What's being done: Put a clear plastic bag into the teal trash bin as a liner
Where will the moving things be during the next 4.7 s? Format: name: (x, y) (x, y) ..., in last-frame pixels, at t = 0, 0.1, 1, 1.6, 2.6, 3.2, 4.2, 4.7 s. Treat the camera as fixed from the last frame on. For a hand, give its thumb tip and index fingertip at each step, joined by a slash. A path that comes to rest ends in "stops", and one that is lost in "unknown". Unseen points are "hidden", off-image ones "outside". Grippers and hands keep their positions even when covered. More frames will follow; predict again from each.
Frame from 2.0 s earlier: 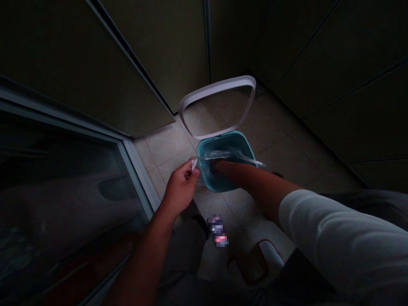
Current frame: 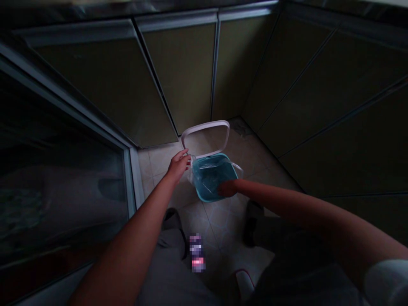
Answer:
left hand: (191, 156)/(189, 149) (191, 155)/(189, 148) (208, 192)/(215, 188) (199, 190)/(199, 191) (196, 200)/(196, 201) (194, 175)/(194, 176) (196, 157)/(195, 159) (198, 157)/(197, 157)

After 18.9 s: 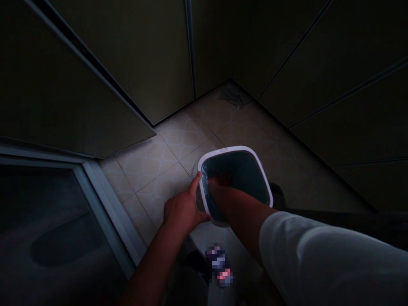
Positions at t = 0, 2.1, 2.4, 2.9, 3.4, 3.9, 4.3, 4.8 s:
clear plastic bag: (232, 178) (228, 181) (230, 183) (233, 185) (236, 187) stops
teal trash bin: (235, 184) (229, 179) (228, 180) (226, 178) (230, 180) stops
white hinged bin rim: (235, 184) (234, 186) (233, 186) (232, 184) (241, 191) (268, 219) stops
left hand: (210, 218)/(198, 174) (211, 223)/(198, 173) (211, 224)/(197, 173) (213, 226)/(195, 175) (222, 219)/(209, 197) (250, 286)/(226, 243) unknown
right hand: (213, 175)/(220, 171) (227, 210)/(236, 215) unknown

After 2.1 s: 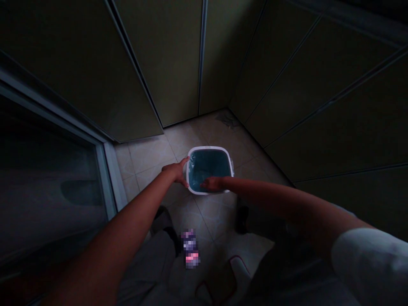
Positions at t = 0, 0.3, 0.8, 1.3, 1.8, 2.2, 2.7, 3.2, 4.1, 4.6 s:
white hinged bin rim: (210, 169) (209, 170) (209, 168) (212, 169) (218, 175) (218, 175) (218, 175) (213, 168) (211, 148) (207, 126)
left hand: (189, 188)/(187, 157) (188, 188)/(187, 157) (189, 189)/(185, 158) (196, 183)/(191, 171) (197, 185)/(191, 168) (224, 193)/(146, 99) (195, 160)/(173, 121) (197, 224)/(193, 228) (203, 216)/(204, 194) (203, 211)/(205, 196)

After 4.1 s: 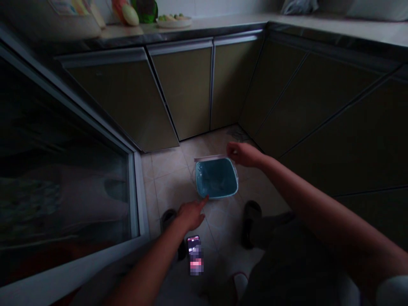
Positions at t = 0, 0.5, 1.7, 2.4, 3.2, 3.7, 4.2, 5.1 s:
clear plastic bag: (215, 178) (215, 178) (216, 178) (227, 197) (283, 294) (222, 242) (220, 217) (216, 210)
white hinged bin rim: (214, 158) (212, 141) (212, 142) (212, 142) (212, 142) (212, 142) (212, 142) (216, 148)
left hand: (204, 216)/(208, 198) (206, 213)/(209, 200) (185, 179)/(187, 181) (178, 176)/(178, 180) (155, 297)/(150, 296) (190, 202)/(191, 201) (188, 187)/(189, 187) (190, 187)/(188, 184)
right hand: (230, 156)/(227, 155) (230, 138)/(224, 127) (240, 170)/(243, 175) (269, 158)/(272, 171) outside/(397, 275) (263, 200)/(265, 205) (248, 185)/(255, 188) (235, 149)/(236, 143)

